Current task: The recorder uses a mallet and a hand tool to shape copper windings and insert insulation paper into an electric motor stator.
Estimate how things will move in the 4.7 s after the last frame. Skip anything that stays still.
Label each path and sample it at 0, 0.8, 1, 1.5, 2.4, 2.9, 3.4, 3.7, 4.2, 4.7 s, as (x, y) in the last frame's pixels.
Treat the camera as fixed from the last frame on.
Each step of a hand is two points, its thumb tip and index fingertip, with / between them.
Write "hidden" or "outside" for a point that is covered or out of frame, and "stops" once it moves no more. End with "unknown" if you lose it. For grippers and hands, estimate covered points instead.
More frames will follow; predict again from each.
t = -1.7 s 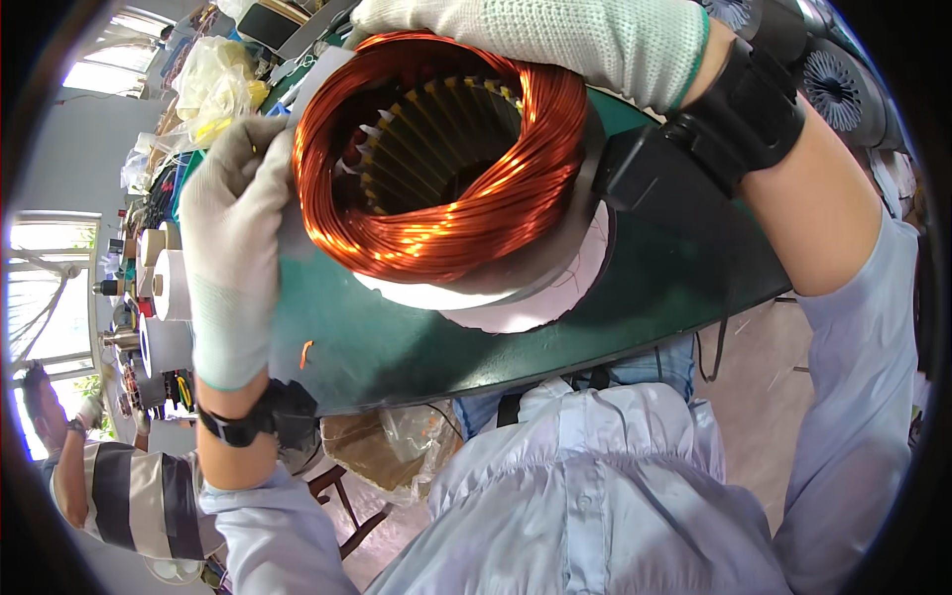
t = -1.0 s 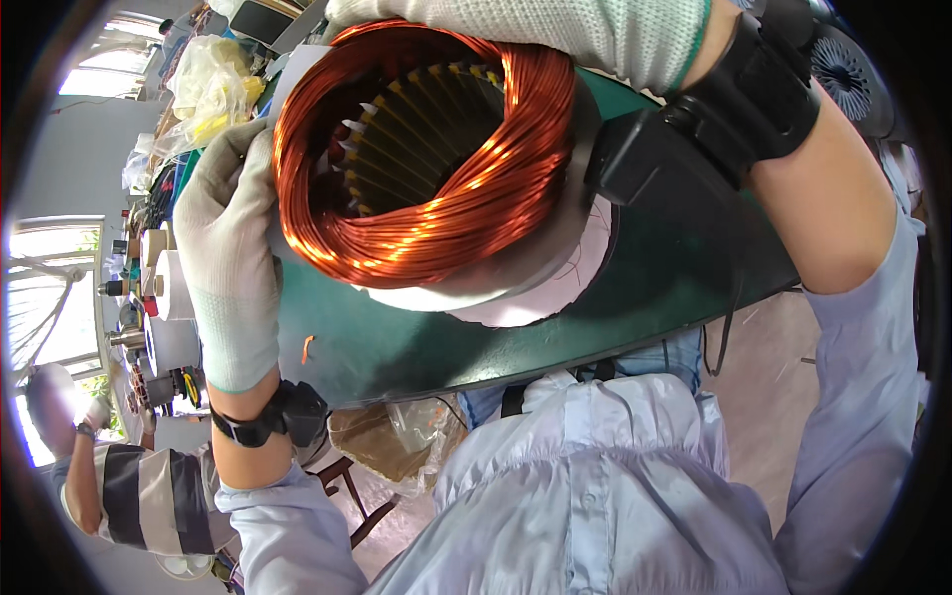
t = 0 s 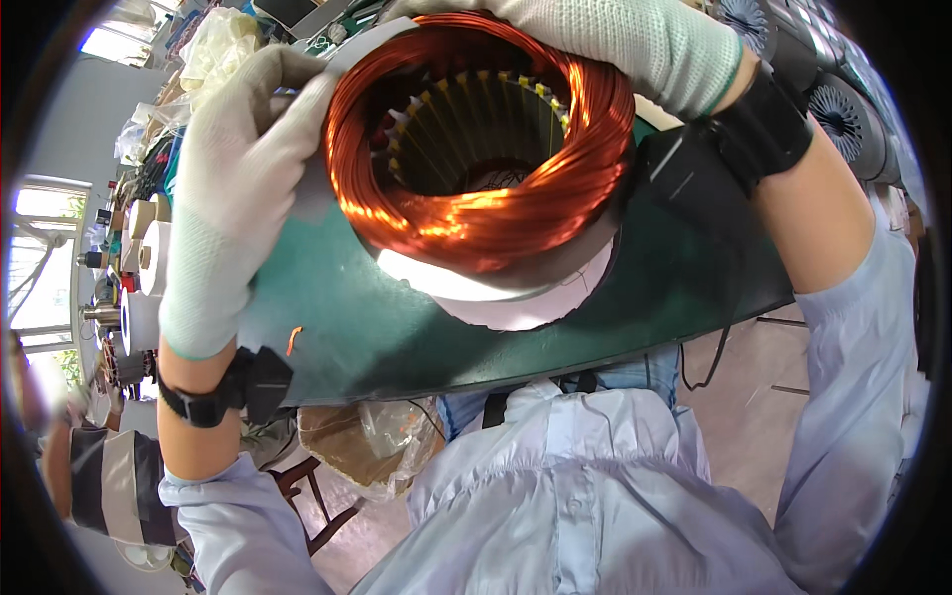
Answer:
stator with copper windings: (479, 152) (472, 168) (480, 165) (470, 168) (500, 152) (498, 175) (490, 176) (483, 173) (489, 148) (501, 164)
white insulation paper sheet: (364, 45) (373, 46) (424, 22) (366, 44) (431, 57) (421, 85) (371, 58) (387, 44) (389, 33) (389, 33)
flat wooden stick with black tape: hidden hidden hidden hidden hidden hidden hidden hidden (620, 72) (639, 92)
left hand: (318, 74)/(329, 74) (347, 39)/(357, 21) (361, 21)/(365, 6) (308, 78)/(317, 84) (389, 18)/(367, 25) (371, 49)/(355, 63) (332, 63)/(329, 80) (341, 77)/(336, 90) (521, 287)/(493, 220) (486, 296)/(464, 234)
right hand: (422, 6)/(410, 33) (420, 9)/(409, 23) (437, 21)/(425, 34) (442, 24)/(435, 29) (481, 11)/(450, 6) (396, 25)/(384, 51) (399, 36)/(403, 56) (436, 44)/(424, 52) (694, 211)/(690, 167) (754, 191)/(732, 167)

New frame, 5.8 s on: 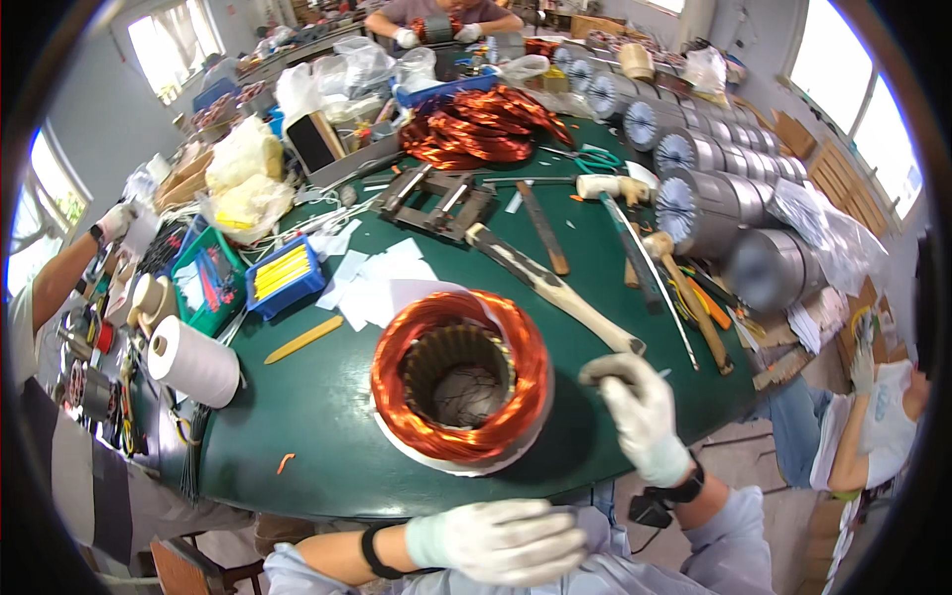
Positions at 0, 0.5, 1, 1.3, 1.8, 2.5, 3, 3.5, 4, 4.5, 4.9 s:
flat wooden stick with black tape: (555, 290) (550, 287) (530, 256) (587, 303) (558, 320) stops
round-headed wooden mallet: (690, 297) (690, 297) (690, 297) (690, 297) (690, 297) (643, 285) (673, 316) stops
yellow-handled pliers: (684, 300) (684, 300) (684, 300) (684, 300) (684, 300) (639, 311) (646, 296) stops
orange-handled tool: (710, 305) (710, 305) (710, 305) (710, 305) (710, 305) (710, 305) (687, 290) (692, 295) stops
long thin metal rod: (666, 297) (666, 297) (666, 297) (666, 297) (622, 246) (610, 298) stops
left hand: (543, 557)/(570, 547) (378, 473)/(378, 458) (383, 471)/(384, 456) (364, 477)/(363, 463) (354, 473)/(352, 463) (358, 469)/(356, 457) (359, 472)/(355, 461) (372, 483)/(361, 462) (404, 510)/(360, 459) (384, 489)/(358, 456) (384, 494)/(370, 468)
right hand: (608, 382)/(590, 375) (635, 373)/(635, 338) (629, 372)/(632, 337) (629, 376)/(641, 335) (594, 339)/(607, 295) (627, 346)/(657, 300) (693, 298)/(709, 279) (614, 198)/(617, 184) (631, 172)/(624, 163) (624, 134)/(616, 131) (631, 188)/(633, 187)

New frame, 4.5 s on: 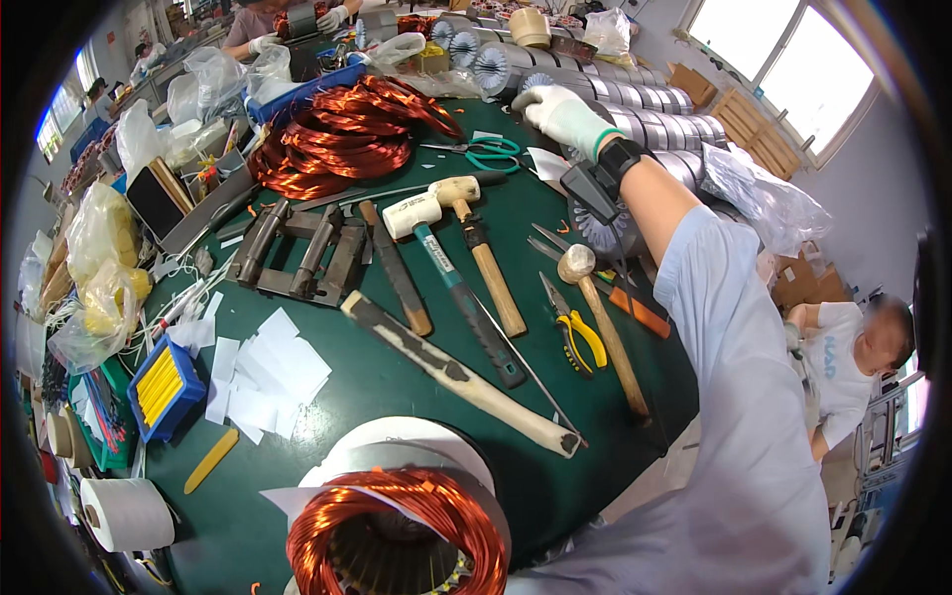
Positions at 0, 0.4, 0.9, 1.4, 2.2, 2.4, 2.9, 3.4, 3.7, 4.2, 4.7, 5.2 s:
stator with copper windings: (399, 533) (399, 533) (399, 533) (399, 533) (399, 533) (399, 533) (399, 524) (406, 563) (401, 563) (403, 558) (402, 520) (408, 487)
white insulation paper sheet: (297, 498) (297, 498) (297, 498) (297, 498) (297, 498) (328, 444) (328, 433) (330, 488) (333, 487) (313, 429) (307, 435) (293, 349)
green-handled scissors: (483, 152) (483, 152) (484, 136) (470, 260) stops
black-handled metal winding tool: (409, 190) (409, 190) (527, 90) (631, 245) (740, 455) (733, 477) (370, 407) (326, 356) (336, 379) (332, 408) (531, 394) hidden
left hand: (355, 591)/(316, 570) (358, 593)/(332, 575) (340, 583)/(331, 571) (278, 577)/(282, 566) (301, 555)/(296, 521) (289, 459)/(295, 423) (290, 457)/(300, 421) (327, 530)/(304, 489) (331, 522)/(297, 502) (273, 476)/(262, 435) (271, 497)/(271, 475) (265, 367)/(263, 394)
right hand: (524, 116)/(513, 112) (532, 175)/(534, 171) (518, 123)/(528, 114) (628, 290)/(616, 295) (681, 425)/(631, 423) outside/(552, 521) (310, 547)/(345, 479) (216, 479)/(268, 429) (302, 517)/(311, 473) (327, 560)/(316, 564) (534, 335)/(511, 315) (365, 522)/(329, 476)

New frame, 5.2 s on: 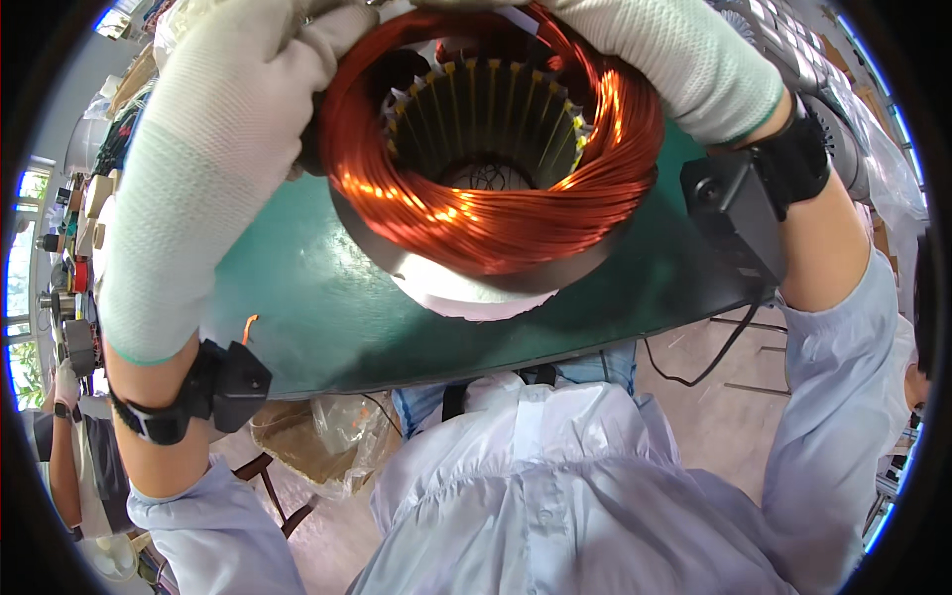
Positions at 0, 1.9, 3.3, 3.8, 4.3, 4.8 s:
stator with copper windings: (488, 149) (545, 171) (420, 160) (430, 151) (415, 147) (422, 150)
white insulation paper sheet: (396, 10) (453, 68) hidden hidden hidden hidden
white insulation paper sheet: hidden (271, 72) (263, 90) (311, 29) (316, 11) (314, 24)
left hand: outside/(347, 34) (243, 112)/(237, 112) (248, 123)/(258, 102) (264, 66)/(274, 63) (263, 49)/(269, 53) (274, 47)/(279, 63)
right hand: outside/(415, 1) (687, 136)/(681, 109) (499, 31)/outside (495, 8)/outside stops

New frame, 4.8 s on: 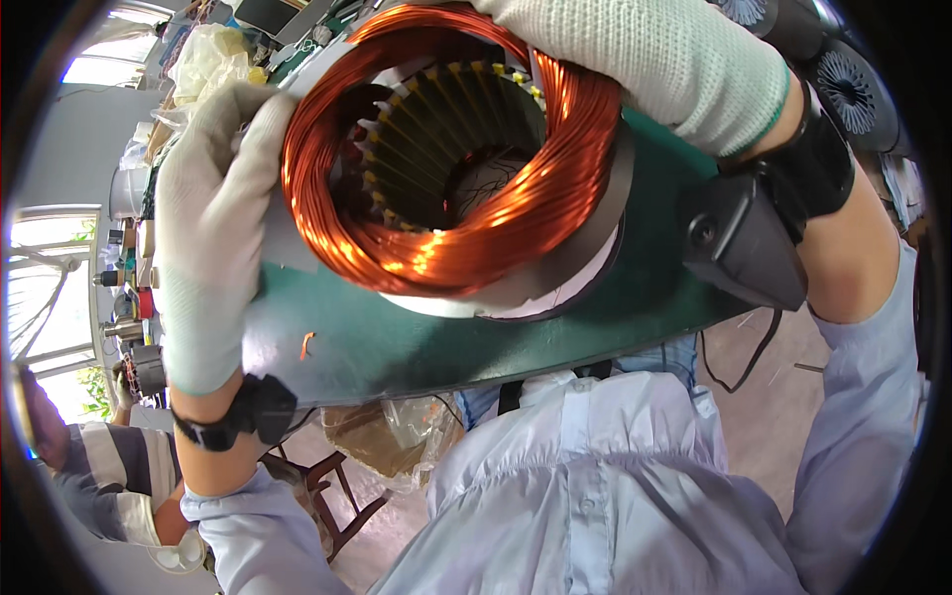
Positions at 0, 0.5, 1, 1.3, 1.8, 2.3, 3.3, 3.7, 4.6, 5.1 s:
stator with copper windings: (454, 156) (455, 153) (464, 154) (465, 153) (479, 147) (474, 158) (484, 138) (485, 146) (478, 151) (458, 161)
white insulation paper sheet: (309, 74) (319, 55) (277, 193) (282, 217) (365, 32) (331, 55) (392, 62) (401, 65) (367, 41) (337, 56)
left hand: (279, 104)/(290, 112) (280, 96)/(289, 101) (294, 81)/(304, 72) (327, 43)/(328, 28) (323, 50)/(326, 37) (280, 91)/(292, 93) (315, 52)/(301, 62) (309, 37)/(315, 42) (329, 63)/(319, 81) (306, 59)/(300, 75)
right hand: (461, 15)/(439, 11) (427, 4)/(411, 11) (450, 12)/(427, 11) (458, 16)/(425, 16) (488, 3)/(460, 1) (461, 12)/(428, 13) outside/(401, 12) (380, 13)/(365, 41) (397, 7)/(385, 44) (347, 36)/(426, 55)

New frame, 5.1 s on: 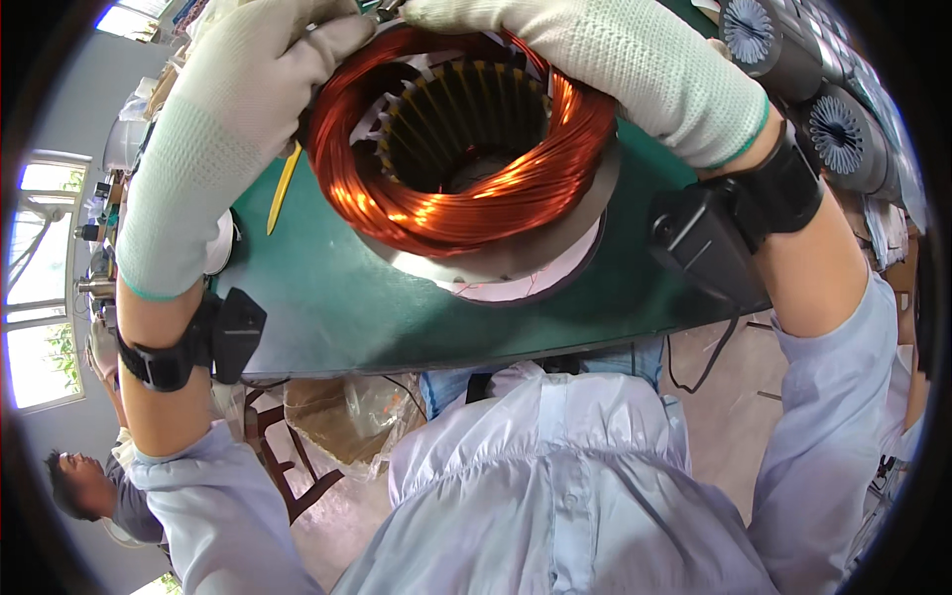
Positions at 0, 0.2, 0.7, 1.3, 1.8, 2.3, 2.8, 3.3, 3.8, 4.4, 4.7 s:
stator with copper windings: (464, 149) (470, 147) (483, 147) (499, 142) (493, 140) (477, 135) (472, 138) (461, 142) (465, 139) (476, 135) (480, 129)
white insulation paper sheet: (390, 25) (420, 58) hidden hidden hidden hidden hidden hidden hidden hidden hidden
white insulation paper sheet: hidden hidden hidden (379, 102) (334, 79) (311, 113) (296, 148) (308, 113) (341, 44) (376, 19) (380, 15)
left hand: (358, 22)/(345, 36) (389, 21)/(366, 36) (290, 72)/(299, 82) (347, 113)/(359, 93) (311, 105)/(311, 106) (287, 137)/(281, 88) (267, 146)/(275, 125) (288, 153)/(291, 132) (301, 83)/(309, 79) (319, 49)/(329, 55) (329, 42)/(331, 45)
right hand: (417, 7)/(467, 42) (442, 6)/(466, 36) (452, 6)/(453, 16) (476, 5)/(491, 20) (463, 4)/(475, 21) outside/(488, 19) (476, 22)/(456, 14) (488, 55)/(460, 10) (487, 71)/(463, 12) (494, 16)/(483, 0) (494, 13)/outside

